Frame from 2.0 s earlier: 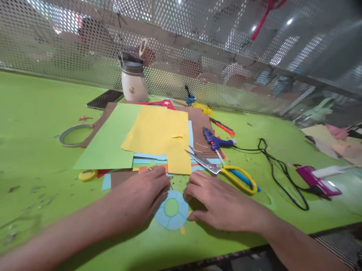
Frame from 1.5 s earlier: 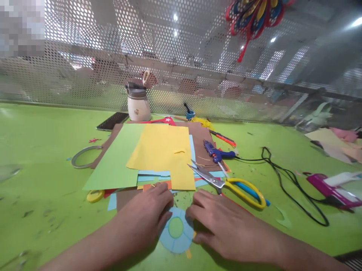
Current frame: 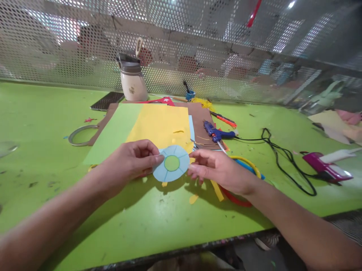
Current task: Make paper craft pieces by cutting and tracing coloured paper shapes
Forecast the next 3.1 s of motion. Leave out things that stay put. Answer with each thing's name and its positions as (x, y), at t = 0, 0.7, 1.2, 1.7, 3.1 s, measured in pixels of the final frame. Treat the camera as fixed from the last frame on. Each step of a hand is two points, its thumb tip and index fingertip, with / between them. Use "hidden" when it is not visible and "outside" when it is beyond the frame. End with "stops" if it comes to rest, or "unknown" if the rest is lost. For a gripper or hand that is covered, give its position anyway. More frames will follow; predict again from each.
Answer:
blue paper turtle with green centre and yellow limbs: (172, 163) (175, 180) (181, 187) (174, 199) (174, 199)
left hand: (169, 159)/(159, 161) (172, 173)/(170, 179) (175, 178)/(173, 184) (173, 184)/(170, 168) (159, 185)/(156, 190)
right hand: (187, 169)/(185, 164) (184, 170)/(184, 169) (183, 173)/(187, 171) (209, 143)/(206, 140) (236, 176)/(231, 167)

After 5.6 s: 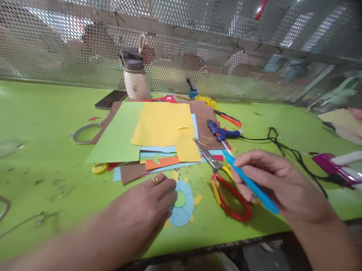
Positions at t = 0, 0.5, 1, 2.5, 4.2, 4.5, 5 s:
blue marker pen: (251, 183) (212, 176) (202, 171) (199, 172) (196, 181) stops
right hand: (244, 171)/(240, 168) (204, 186)/(196, 162) (190, 168)/(186, 173) (189, 170)/(190, 174) (184, 181)/(184, 183) stops

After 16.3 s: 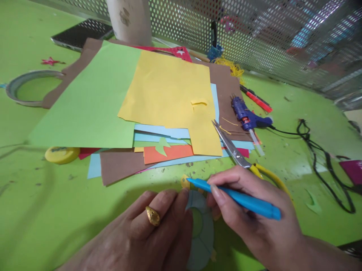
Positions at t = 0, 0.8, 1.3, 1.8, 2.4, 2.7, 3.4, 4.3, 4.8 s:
blue marker pen: (234, 197) (234, 198) (236, 197) (236, 199) (235, 197) (237, 196) (235, 198) (251, 189) (249, 196)
left hand: (187, 242)/(192, 219) (189, 246)/(193, 215) (190, 246)/(193, 216) (189, 246)/(194, 217) (191, 247)/(196, 218) (190, 249)/(194, 216) (188, 250)/(194, 218) unknown
right hand: (212, 194)/(213, 196) (212, 193)/(211, 194) (212, 193)/(211, 192) (213, 195)/(213, 198) (212, 193)/(213, 196) (212, 190)/(214, 195) (210, 195)/(213, 197) (231, 180)/(226, 179) (223, 199)/(218, 185)

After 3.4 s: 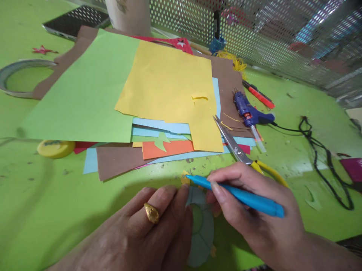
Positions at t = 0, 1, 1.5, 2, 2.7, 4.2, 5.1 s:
blue marker pen: (236, 194) (254, 185) (251, 192) (266, 199) (236, 185) (228, 186) (233, 185)
right hand: (211, 191)/(213, 193) (232, 176)/(228, 176) (224, 195)/(219, 182) (231, 202)/(226, 187) (214, 186)/(209, 186) (207, 187)/(201, 183) (211, 183)/(206, 182)

